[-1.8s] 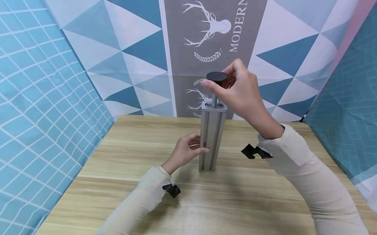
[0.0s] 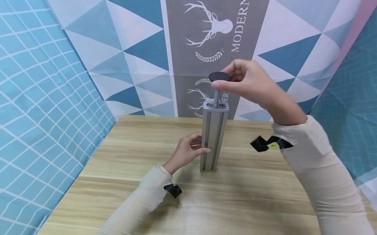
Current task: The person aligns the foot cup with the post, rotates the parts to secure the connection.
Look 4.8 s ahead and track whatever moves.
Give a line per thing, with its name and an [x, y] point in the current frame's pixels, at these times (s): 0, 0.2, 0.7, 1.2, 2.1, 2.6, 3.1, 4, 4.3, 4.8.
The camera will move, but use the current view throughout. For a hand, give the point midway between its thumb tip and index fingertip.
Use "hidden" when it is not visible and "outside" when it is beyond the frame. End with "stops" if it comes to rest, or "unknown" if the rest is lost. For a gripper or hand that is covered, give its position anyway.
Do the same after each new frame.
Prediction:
right hand: [215, 81] [215, 81] [207, 78] [212, 81] [213, 81] [212, 80] [212, 78] [215, 77] [216, 82] [214, 75]

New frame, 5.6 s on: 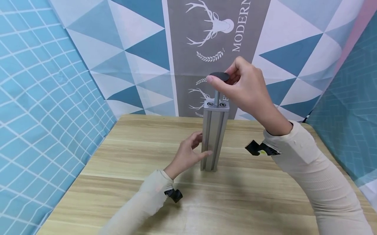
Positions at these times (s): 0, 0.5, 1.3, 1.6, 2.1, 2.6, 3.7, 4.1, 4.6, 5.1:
silver aluminum profile post: [213, 136] [213, 135] [214, 134] [215, 133] [210, 139] [203, 147] [202, 148] [203, 149] stops
black foot cup with threaded stem: [219, 80] [219, 82] [221, 81] [228, 79] [250, 97] [251, 113] [249, 117] [252, 120] [255, 121] [254, 123]
left hand: [206, 144] [209, 146] [211, 145] [211, 145] [196, 153] [189, 158] [199, 154] stops
right hand: [217, 79] [215, 78] [218, 77] [223, 76] [253, 92] [250, 106] [250, 115] [255, 119] [261, 120] [255, 123]

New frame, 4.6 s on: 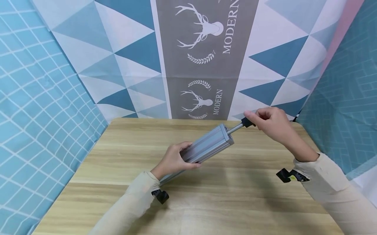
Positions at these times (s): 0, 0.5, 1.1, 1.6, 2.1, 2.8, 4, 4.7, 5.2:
right hand: [251, 122] [246, 125] [243, 124] [244, 127] [247, 127] [244, 129] stops

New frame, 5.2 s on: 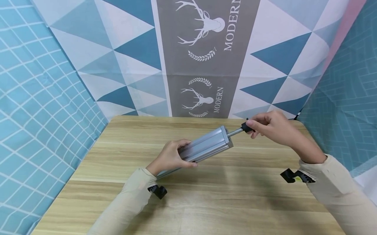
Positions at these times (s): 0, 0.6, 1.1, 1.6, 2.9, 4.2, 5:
right hand: [244, 125] [242, 126] [240, 124] [241, 126] [241, 129] [243, 135] [241, 128]

